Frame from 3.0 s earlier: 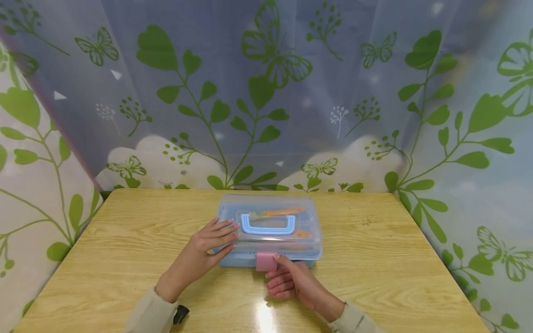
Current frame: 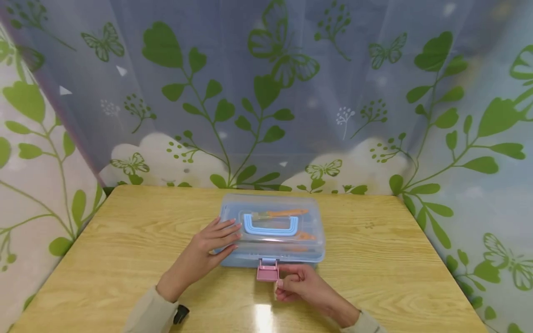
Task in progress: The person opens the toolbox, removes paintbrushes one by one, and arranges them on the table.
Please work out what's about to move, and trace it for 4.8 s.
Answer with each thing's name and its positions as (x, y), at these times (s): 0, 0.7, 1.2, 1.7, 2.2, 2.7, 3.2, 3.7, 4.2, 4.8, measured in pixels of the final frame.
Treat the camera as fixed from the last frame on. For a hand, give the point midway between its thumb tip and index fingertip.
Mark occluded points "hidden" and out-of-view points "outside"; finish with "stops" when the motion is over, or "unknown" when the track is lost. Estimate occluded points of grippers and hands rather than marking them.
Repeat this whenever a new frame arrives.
right hand: (274, 271) (276, 272) (292, 262) (308, 234) (307, 232) (306, 234) stops

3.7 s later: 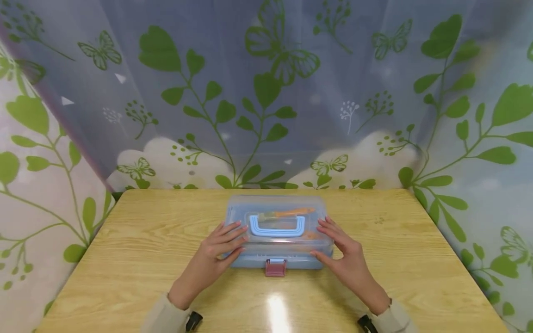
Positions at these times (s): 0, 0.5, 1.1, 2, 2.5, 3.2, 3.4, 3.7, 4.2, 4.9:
left hand: (248, 242) (247, 241) (247, 241) (248, 234) (243, 242) (239, 233) (237, 230) (236, 226) (234, 223) (226, 263)
right hand: (312, 238) (312, 237) (313, 237) (312, 234) (310, 236) (311, 235) (312, 234) (315, 233) (315, 226) (318, 217)

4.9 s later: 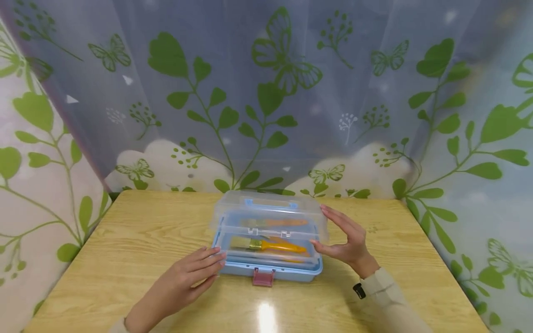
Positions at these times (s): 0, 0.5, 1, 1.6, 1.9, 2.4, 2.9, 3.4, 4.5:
blue toolbox with clear lid: (269, 239) (269, 238) (269, 238) (269, 237) (271, 236) (270, 233) (270, 231) (270, 229) (270, 227)
left hand: (225, 266) (220, 268) (221, 269) (219, 268) (221, 270) (217, 273) (216, 279) stops
right hand: (316, 222) (317, 217) (317, 212) (319, 207) (321, 201) (320, 190) (321, 183) (323, 187) (319, 191)

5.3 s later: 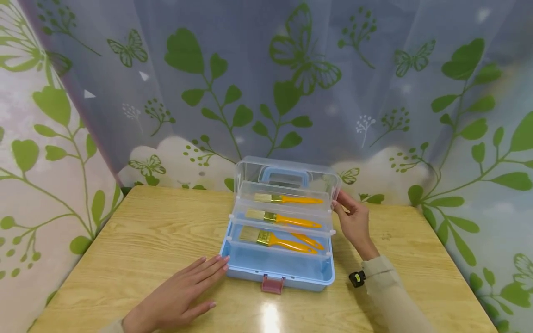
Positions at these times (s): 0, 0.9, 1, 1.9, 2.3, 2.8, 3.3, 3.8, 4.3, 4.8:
blue toolbox with clear lid: (281, 228) (281, 229) (281, 230) (281, 232) (281, 233) (281, 235) (282, 238) stops
left hand: (225, 279) (224, 281) (225, 283) (226, 286) (227, 287) (227, 286) (228, 291) (230, 297) stops
right hand: (330, 193) (329, 193) (329, 193) (326, 193) (324, 193) (324, 195) (323, 201) (323, 205) stops

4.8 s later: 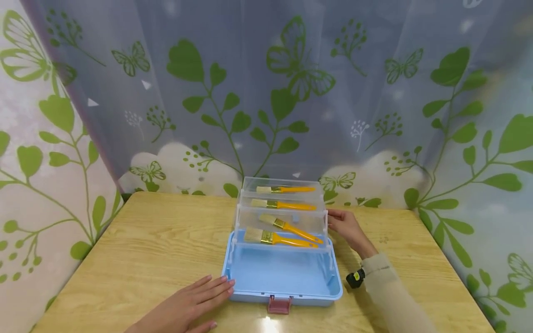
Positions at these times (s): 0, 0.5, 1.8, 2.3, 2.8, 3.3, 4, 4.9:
right hand: (322, 210) (334, 201) (302, 209) (290, 230) (289, 235) stops

